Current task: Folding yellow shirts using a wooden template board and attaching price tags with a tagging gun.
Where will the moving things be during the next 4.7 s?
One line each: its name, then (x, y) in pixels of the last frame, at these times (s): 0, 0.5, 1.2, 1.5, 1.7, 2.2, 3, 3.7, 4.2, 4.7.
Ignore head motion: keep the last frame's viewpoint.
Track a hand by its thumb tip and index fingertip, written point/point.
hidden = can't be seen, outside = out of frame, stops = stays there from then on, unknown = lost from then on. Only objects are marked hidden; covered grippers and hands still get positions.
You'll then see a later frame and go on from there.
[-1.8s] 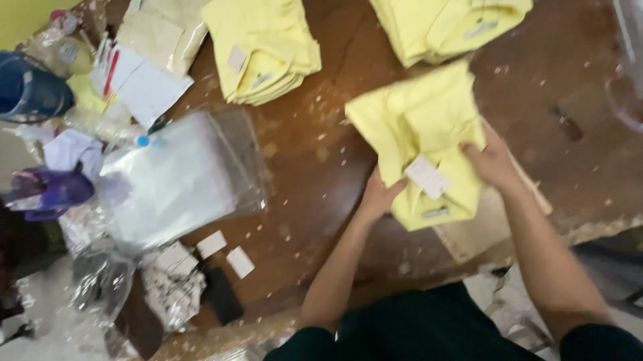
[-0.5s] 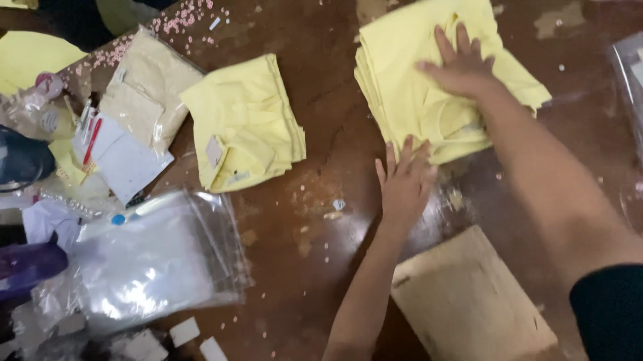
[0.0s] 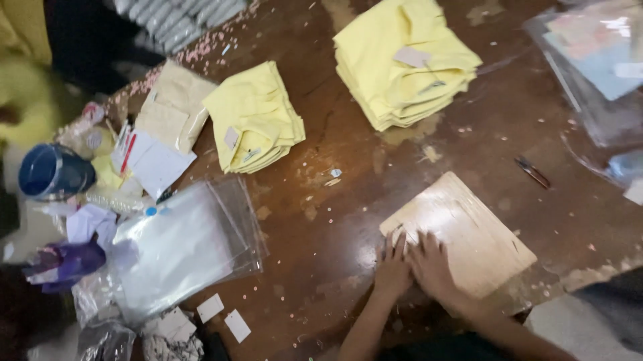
yellow long-sleeved shirt: hidden hidden outside outside outside outside outside outside outside (398, 280)
left hand: (417, 270)/(413, 246) outside/(453, 353) outside outside outside outside outside outside outside outside
right hand: (406, 254)/(404, 237) outside outside outside outside outside outside outside (554, 292)/(518, 282) (340, 317)/(337, 294)

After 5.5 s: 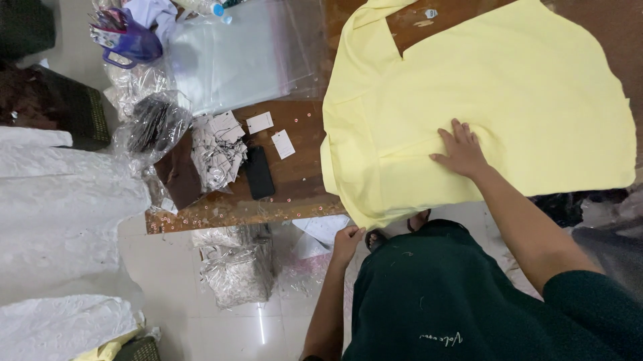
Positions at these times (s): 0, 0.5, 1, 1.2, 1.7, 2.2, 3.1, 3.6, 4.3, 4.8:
yellow long-sleeved shirt: (472, 110) (477, 119) (475, 119) (475, 119) (479, 107) (469, 97) (459, 102) (466, 104) stops
wooden template board: (532, 103) (532, 103) (532, 103) (532, 103) (532, 103) (532, 103) (532, 103) (532, 103) (393, 89) (348, 133)
left hand: (363, 228)/(363, 230) (358, 236)/(353, 238) (348, 234)/(346, 238) (336, 226)/(339, 233) (381, 131)/(373, 116) (380, 71)/(371, 54) (491, 146)/(495, 117) (485, 130)/(480, 108) (330, 188)/(321, 181) (307, 173)/(295, 159)
right hand: (431, 156)/(440, 131) (434, 158)/(442, 133) (435, 161)/(443, 134) (434, 160)/(443, 133) (477, 125)/(485, 106) (491, 70)/(503, 53) (595, 93)/(600, 102) unknown

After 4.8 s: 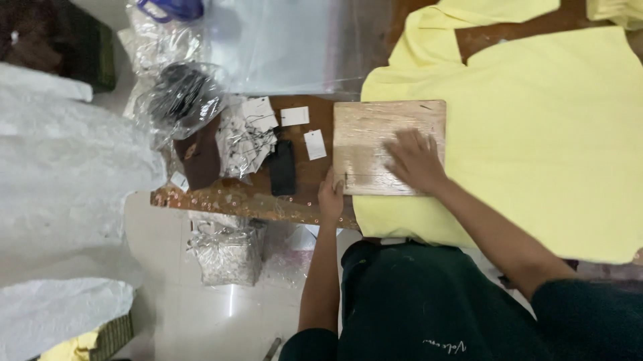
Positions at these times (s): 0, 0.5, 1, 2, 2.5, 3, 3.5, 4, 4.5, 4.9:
yellow long-sleeved shirt: (502, 140) (502, 140) (502, 140) (495, 184) (541, 158) (551, 135) (532, 120) (531, 123) (489, 128) (517, 133)
wooden template board: (389, 147) (396, 147) (378, 136) stops
left hand: (342, 182)/(332, 165) (349, 179)/(336, 165) (375, 240)/(369, 232) (380, 283)/(374, 291) (414, 152)/(418, 156) (411, 211)/(394, 201) (421, 217)/(409, 216) (443, 171)/(471, 158) (430, 199)/(429, 181) (406, 179)/(408, 164)
right hand: (388, 164)/(386, 145) (547, 266)/(569, 253) (569, 248)/(552, 254) (572, 296)/(575, 266) (638, 206)/(629, 202) (534, 218)/(542, 199) (578, 190)/(610, 174) (457, 218)/(462, 152) (574, 54)/(583, 72) outside

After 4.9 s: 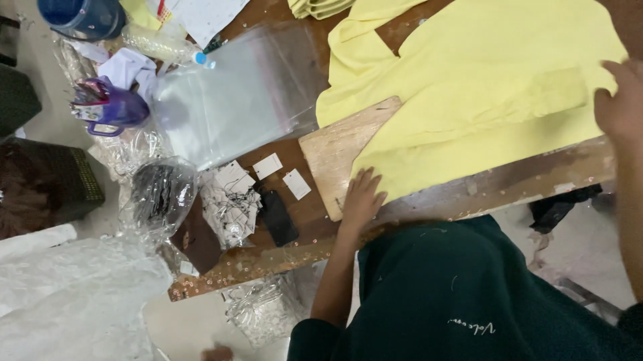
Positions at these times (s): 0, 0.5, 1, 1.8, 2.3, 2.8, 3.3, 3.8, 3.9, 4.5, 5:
yellow long-sleeved shirt: (472, 100) (472, 100) (472, 100) (463, 106) (470, 119) (468, 123) (471, 120) (476, 123) (476, 118) (483, 108) (476, 123)
left hand: (385, 192)/(381, 176) (432, 160)/(427, 136) (366, 110)/(357, 100) (328, 72)/(326, 86) (360, 143)/(356, 148) (363, 156)/(361, 160) (355, 146)/(359, 149) (353, 136)/(358, 139) (353, 139)/(358, 141) (373, 144)/(383, 132) (423, 171)/(432, 172)
right hand: (606, 90)/(604, 61) (520, 128)/(517, 103) (541, 66)/(542, 48) outside (601, 70)/(594, 69) (584, 108)/(581, 98) (529, 54)/(532, 39) (425, 1)/outside outside (580, 207)/(557, 215) (488, 184)/(482, 181)

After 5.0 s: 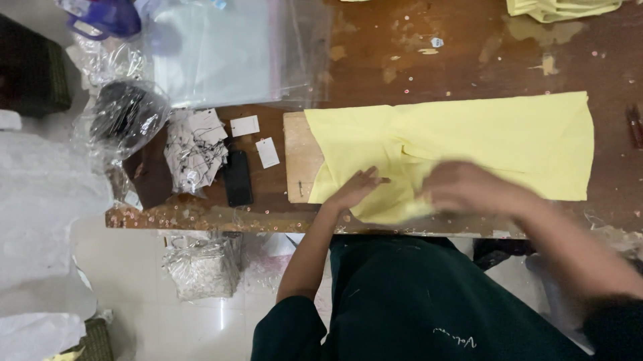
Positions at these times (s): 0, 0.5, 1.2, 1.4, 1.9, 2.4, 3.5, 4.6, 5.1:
yellow long-sleeved shirt: (447, 150) (443, 157) (446, 157) (453, 152) (453, 152) (453, 152) (409, 154) (421, 153) (421, 153)
left hand: (383, 177)/(392, 181) (341, 174)/(341, 177) (332, 179)/(323, 168) (397, 166)/(392, 146) (493, 174)/(494, 149) (543, 193)/(556, 166) (489, 201)/(480, 198) (453, 188)/(450, 174) (534, 214)/(519, 183)
right hand: (430, 204)/(426, 200) (374, 151)/(378, 131) (357, 126)/(359, 109) (405, 118)/(408, 93) (589, 121)/(604, 104) (567, 129)/(572, 109) (509, 132)/(493, 119) (545, 161)/(523, 155) (539, 160)/(520, 154)

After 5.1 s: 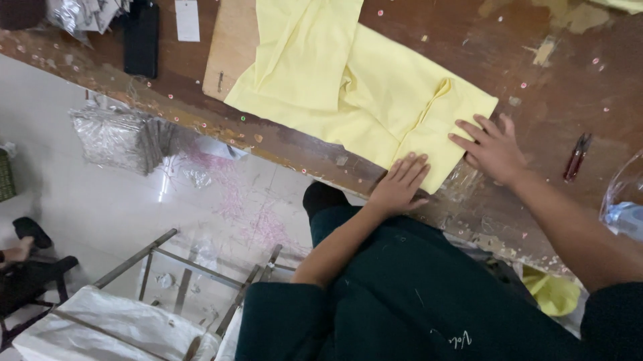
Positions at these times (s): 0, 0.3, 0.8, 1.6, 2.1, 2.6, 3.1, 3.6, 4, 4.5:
yellow long-sleeved shirt: (362, 95) (362, 95) (362, 95) (362, 95) (362, 95) (362, 95) (331, 73) (311, 60) (306, 65) (299, 62)
red-handled thread snips: (577, 157) (577, 157) (577, 157) (518, 150) (569, 142) (561, 150) hidden hidden hidden hidden
left hand: (430, 201)/(432, 166) (401, 190)/(411, 175) (390, 153)/(397, 159) (352, 155)/(352, 151) (358, 174)/(353, 159) (425, 217)/(431, 177) (372, 159)/(372, 145) (218, 99)/(232, 100) (213, 92)/(227, 91) (202, 91)/(205, 97)
right hand: (465, 151)/(452, 136) (465, 158)/(446, 137) (531, 167)/(549, 137) (522, 160)/(520, 157) (538, 167)/(548, 149) (470, 153)/(460, 140) (387, 90)/(393, 91) (223, 31)/(229, 29) (209, 25)/(218, 23) outside

